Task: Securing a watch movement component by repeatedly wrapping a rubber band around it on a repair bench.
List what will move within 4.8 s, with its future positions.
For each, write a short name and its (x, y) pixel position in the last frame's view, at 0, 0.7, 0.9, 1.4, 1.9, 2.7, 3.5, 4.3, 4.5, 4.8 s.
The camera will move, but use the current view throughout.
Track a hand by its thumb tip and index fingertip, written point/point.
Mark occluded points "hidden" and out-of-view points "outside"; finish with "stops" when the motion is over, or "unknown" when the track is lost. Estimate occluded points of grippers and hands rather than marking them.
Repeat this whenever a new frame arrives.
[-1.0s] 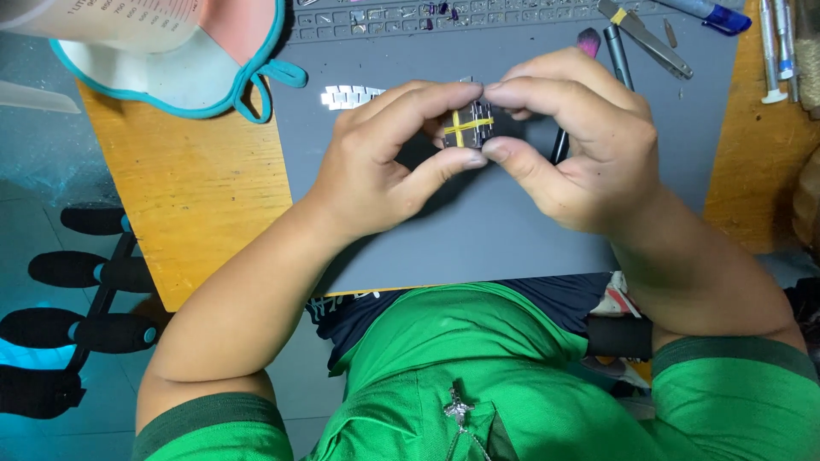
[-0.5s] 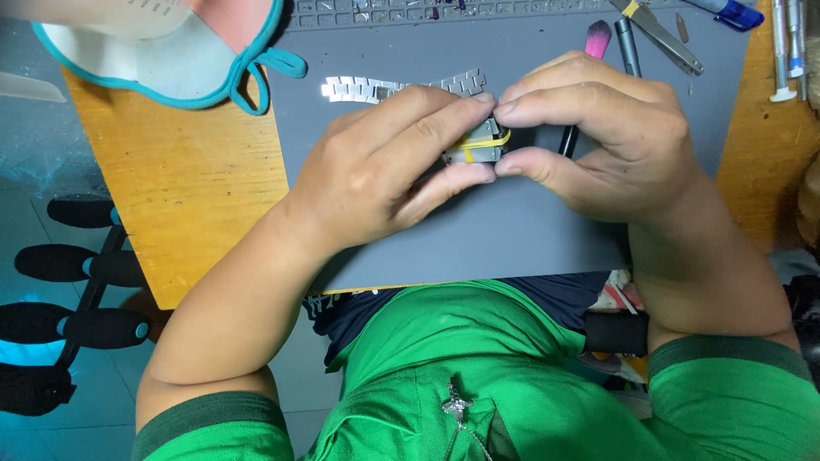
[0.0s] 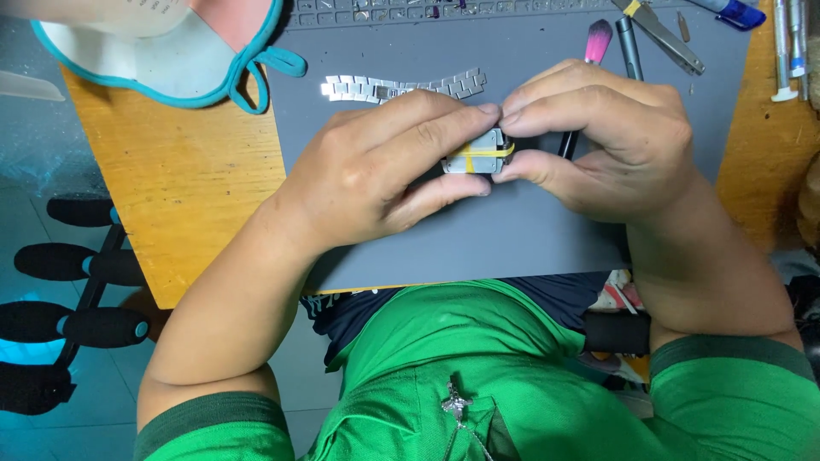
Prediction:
watch case wrapped in a yellow rubber band: (479, 152) (482, 159) (482, 161) (480, 160) (485, 159) (476, 154) (475, 148) (489, 134) (492, 138) (494, 143)
left hand: (484, 185)/(491, 113) (483, 185)/(488, 125) (478, 188)/(491, 130) (475, 182)/(488, 124) (477, 179)/(490, 123) (473, 172)/(486, 119) (471, 166)/(481, 114) (490, 146)/(479, 109) (492, 151)/(483, 111) (494, 157)/(484, 115)
right hand: (490, 173)/(514, 125) (503, 169)/(521, 138) (504, 171)/(519, 137) (512, 167)/(519, 134) (510, 168)/(519, 134) (507, 166)/(515, 129) (513, 159)/(512, 123) (492, 142)/(499, 104) (498, 142)/(506, 112) (499, 145)/(511, 115)

